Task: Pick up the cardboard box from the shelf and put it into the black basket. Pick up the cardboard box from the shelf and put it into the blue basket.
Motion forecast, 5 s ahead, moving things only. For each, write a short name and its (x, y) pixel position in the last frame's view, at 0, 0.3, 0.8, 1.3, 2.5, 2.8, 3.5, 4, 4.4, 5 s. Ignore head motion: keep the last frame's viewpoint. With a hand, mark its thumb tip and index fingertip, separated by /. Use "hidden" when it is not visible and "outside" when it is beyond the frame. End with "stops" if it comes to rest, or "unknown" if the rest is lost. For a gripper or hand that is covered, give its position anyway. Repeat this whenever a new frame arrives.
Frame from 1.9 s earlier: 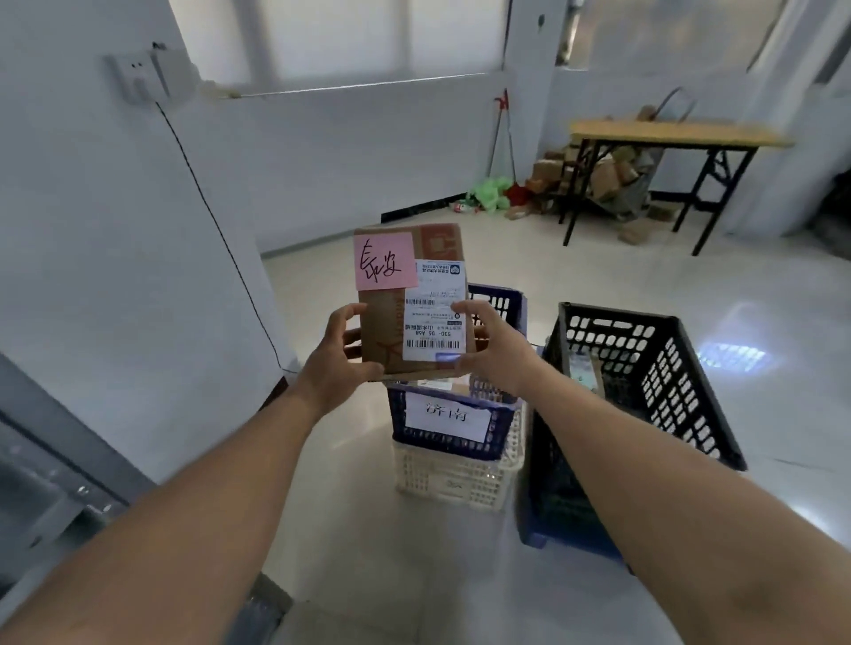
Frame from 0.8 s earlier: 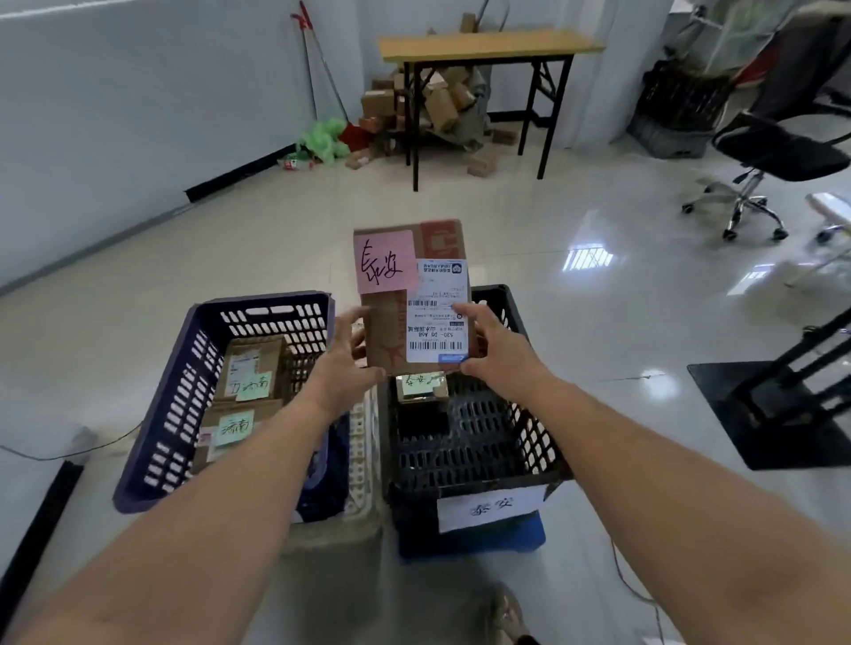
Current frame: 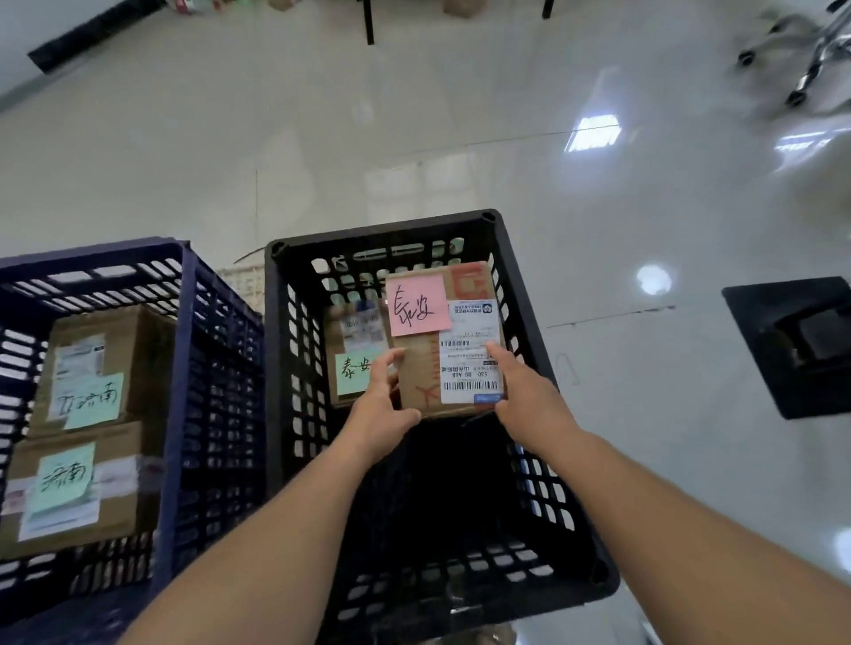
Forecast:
left hand: (415, 416)/(406, 348) (415, 397)/(407, 340) (414, 385)/(404, 340) (404, 387)/(375, 348) unknown
right hand: (506, 397)/(487, 338) (485, 379)/(472, 330) (473, 379)/(467, 335) (443, 374)/(445, 347) unknown

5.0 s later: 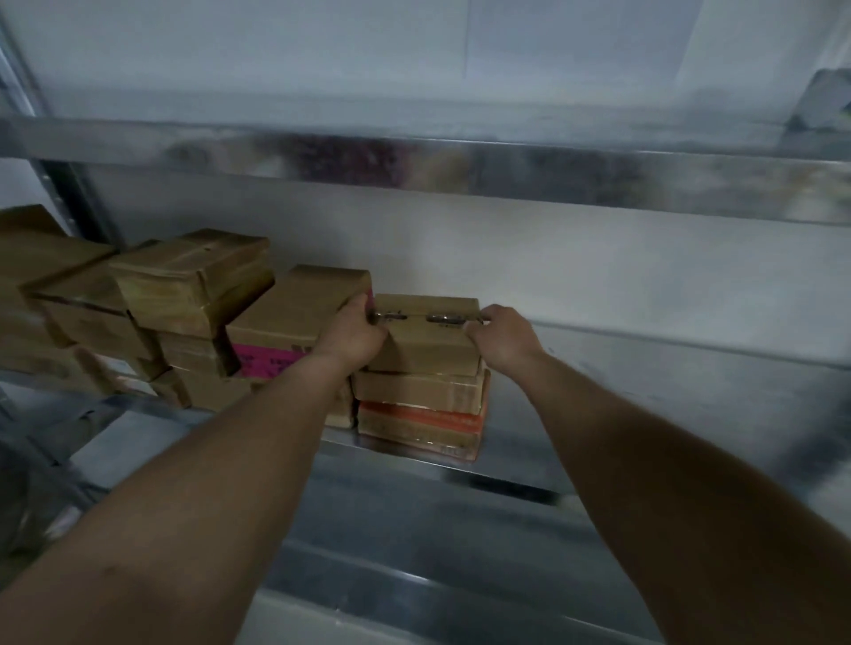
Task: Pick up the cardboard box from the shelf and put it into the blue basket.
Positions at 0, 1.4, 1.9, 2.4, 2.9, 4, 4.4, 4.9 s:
small cardboard box with green note: (423, 335) outside outside hidden hidden outside outside outside
left hand: (383, 325)/(379, 305) outside outside unknown
right hand: (467, 322)/(472, 324) outside unknown

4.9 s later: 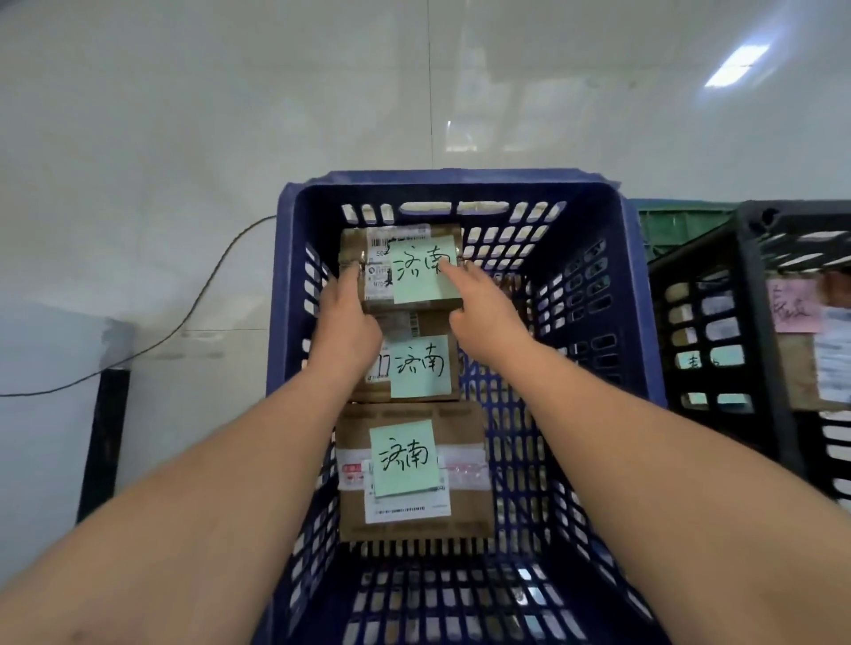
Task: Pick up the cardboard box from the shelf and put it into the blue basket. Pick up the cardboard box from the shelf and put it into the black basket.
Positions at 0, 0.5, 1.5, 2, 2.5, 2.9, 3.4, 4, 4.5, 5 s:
left hand: (360, 318)/(353, 258) (385, 400)/(353, 333) unknown
right hand: (463, 310)/(441, 253) (481, 380)/(453, 329) unknown

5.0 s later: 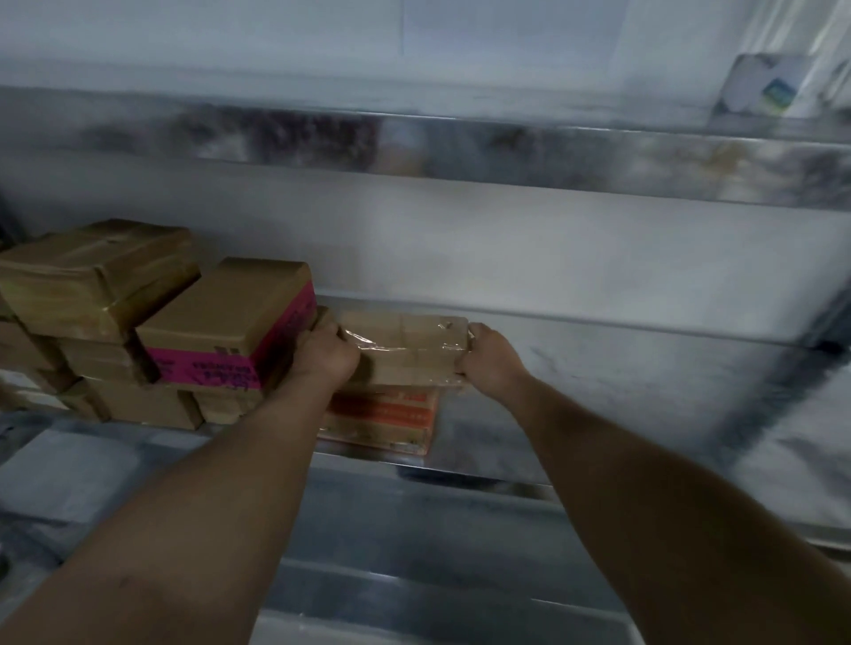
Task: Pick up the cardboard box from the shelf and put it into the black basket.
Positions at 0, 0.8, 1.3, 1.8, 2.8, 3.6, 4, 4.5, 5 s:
long taped cardboard box with green note: (403, 348) (559, 377) outside outside outside hidden hidden hidden hidden
left hand: (349, 350)/(352, 332) (499, 357)/(487, 311) (779, 443)/(772, 448) outside outside unknown
right hand: (459, 365)/(460, 341) (642, 381)/(662, 343) outside outside unknown

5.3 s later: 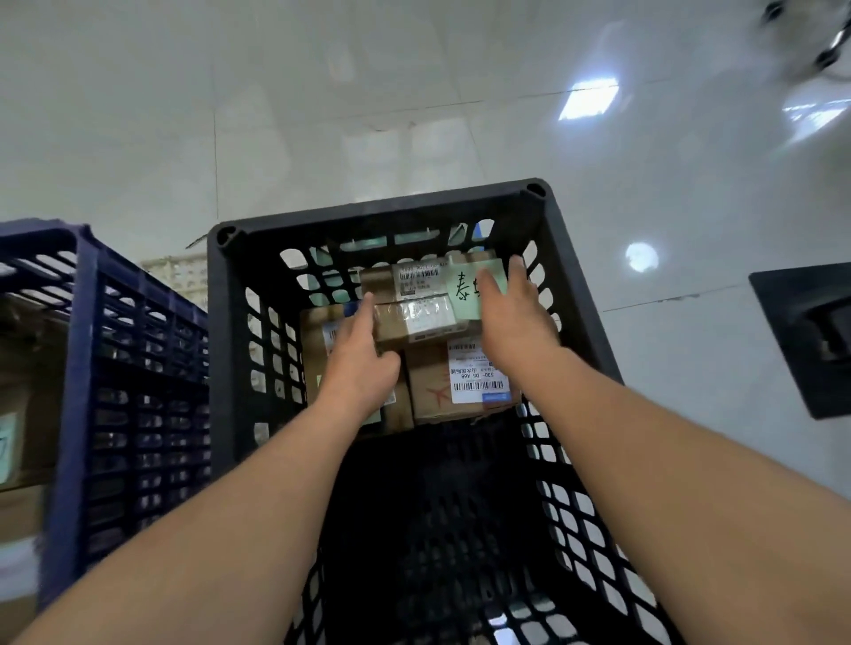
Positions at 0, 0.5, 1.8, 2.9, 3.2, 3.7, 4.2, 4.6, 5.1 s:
left hand: (390, 349)/(368, 286) (369, 499)/(317, 409) unknown
right hand: (500, 330)/(484, 264) (504, 464)/(483, 389) unknown

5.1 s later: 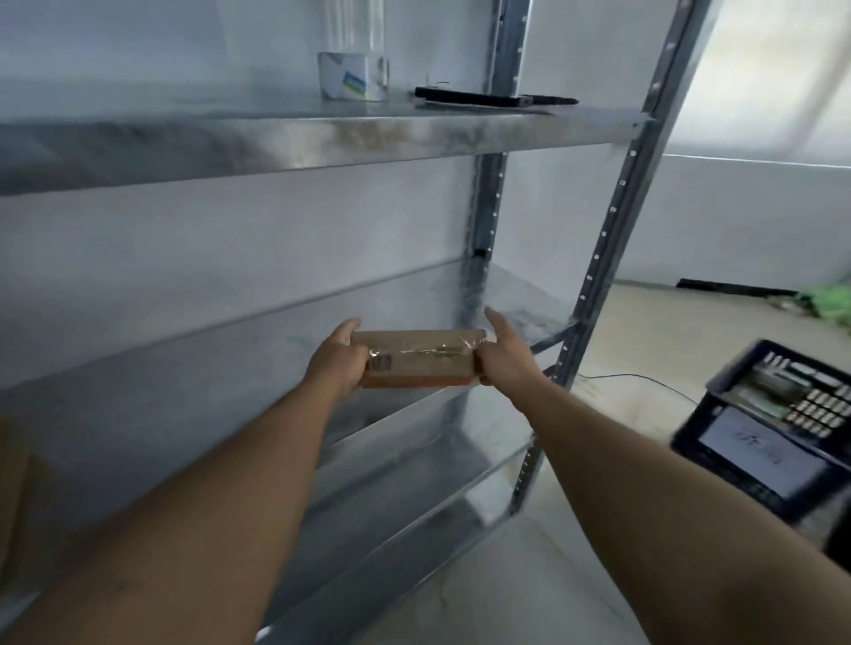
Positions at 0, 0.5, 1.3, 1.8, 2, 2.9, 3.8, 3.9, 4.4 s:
orange-printed cardboard box: (418, 359) (617, 330) (805, 357) outside outside outside outside outside outside
left hand: (358, 349)/(359, 316) (571, 353)/(559, 322) (753, 369)/(746, 339) (827, 356)/(824, 331) outside outside outside outside outside
right hand: (483, 342)/(482, 310) (671, 362)/(675, 331) (848, 401)/outside outside outside outside outside outside outside

